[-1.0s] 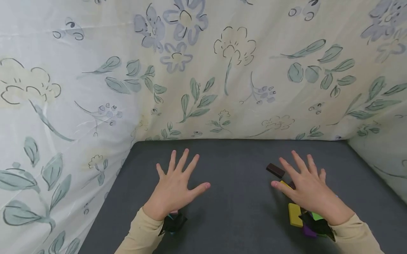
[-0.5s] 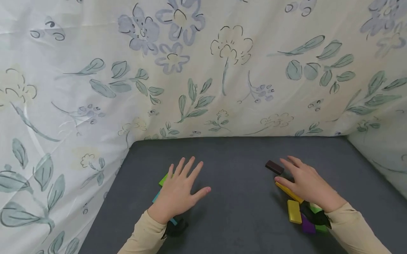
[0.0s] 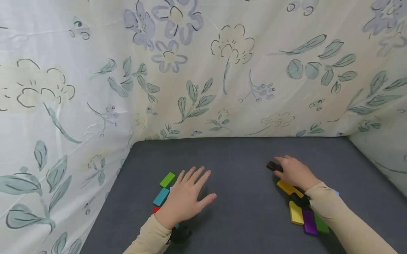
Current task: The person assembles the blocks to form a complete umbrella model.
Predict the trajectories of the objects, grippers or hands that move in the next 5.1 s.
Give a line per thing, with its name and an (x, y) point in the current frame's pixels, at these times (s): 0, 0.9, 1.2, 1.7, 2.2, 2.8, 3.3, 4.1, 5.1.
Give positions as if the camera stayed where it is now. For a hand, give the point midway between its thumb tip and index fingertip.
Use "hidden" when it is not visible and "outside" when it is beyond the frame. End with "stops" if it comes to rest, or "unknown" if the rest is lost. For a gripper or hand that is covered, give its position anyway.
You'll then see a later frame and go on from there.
dark brown block: (274, 167) (271, 169) (264, 171) (244, 178) (235, 187) (234, 204) (232, 216) stops
left hand: (214, 184) (221, 192) (223, 194) (223, 190) (226, 192) (230, 207) (232, 218) stops
right hand: (276, 167) (272, 170) (264, 172) (244, 178) (235, 188) (233, 207) (230, 219) (275, 189) (302, 189)

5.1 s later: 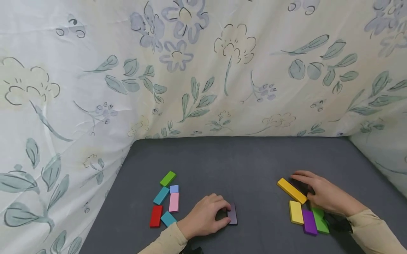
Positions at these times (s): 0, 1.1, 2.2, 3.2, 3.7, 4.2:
dark brown block: (300, 186) (291, 172) (231, 193) (231, 194) (233, 200) (230, 197)
right hand: (302, 188) (293, 175) (233, 194) (233, 195) (236, 201) (289, 184)

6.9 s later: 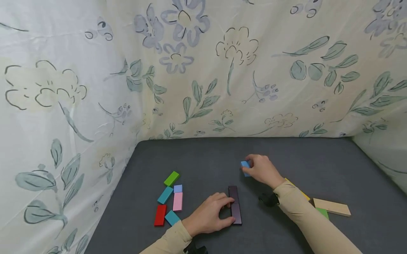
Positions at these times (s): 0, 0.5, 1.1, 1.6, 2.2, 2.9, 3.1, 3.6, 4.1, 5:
light blue block: (246, 169) (236, 175) (234, 176) (232, 177) stops
left hand: (237, 212) (237, 213) (237, 212) (237, 211) (238, 212) (237, 213) (237, 213) (238, 213) (239, 212) (236, 192)
right hand: (246, 164) (236, 170) (236, 172) (234, 174) (233, 176) (233, 177) (233, 177) (233, 177) (234, 179) (237, 175)

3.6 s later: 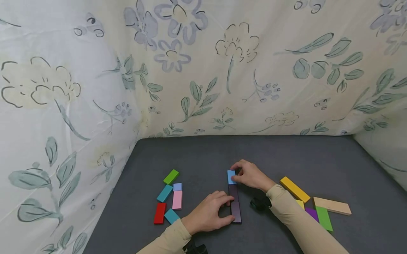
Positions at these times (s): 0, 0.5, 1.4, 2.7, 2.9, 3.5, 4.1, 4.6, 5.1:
long yellow block: (295, 189) (295, 189) (295, 189) (298, 190) (298, 190) (296, 187) (292, 188) (278, 178) (257, 170)
left hand: (237, 211) (238, 211) (236, 190) stops
right hand: (233, 175) (234, 177) (236, 173) (300, 195) (301, 196) (301, 195) (296, 193) (283, 184) (262, 172)

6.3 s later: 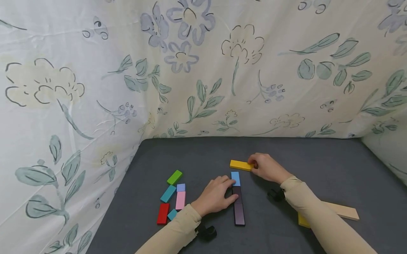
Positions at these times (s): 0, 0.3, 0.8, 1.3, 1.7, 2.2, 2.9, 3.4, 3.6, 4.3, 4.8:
long yellow block: (242, 166) (233, 165) (225, 166) (223, 166) stops
right hand: (251, 168) (244, 167) (236, 165) (232, 166) (232, 168) (233, 166) (232, 167) (232, 166) (238, 164) (285, 175) (314, 186)

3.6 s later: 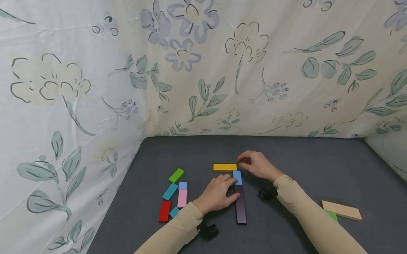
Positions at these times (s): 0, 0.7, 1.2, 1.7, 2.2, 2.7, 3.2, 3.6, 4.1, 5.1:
long natural wood block: (342, 210) (342, 210) (342, 210) (342, 210) (339, 208) (340, 209) (334, 199) (315, 185) (282, 173) (251, 166)
right hand: (241, 164) (289, 175) (318, 186) (335, 204) (335, 210) (336, 212) (334, 204) (312, 190) (280, 175) (248, 167)

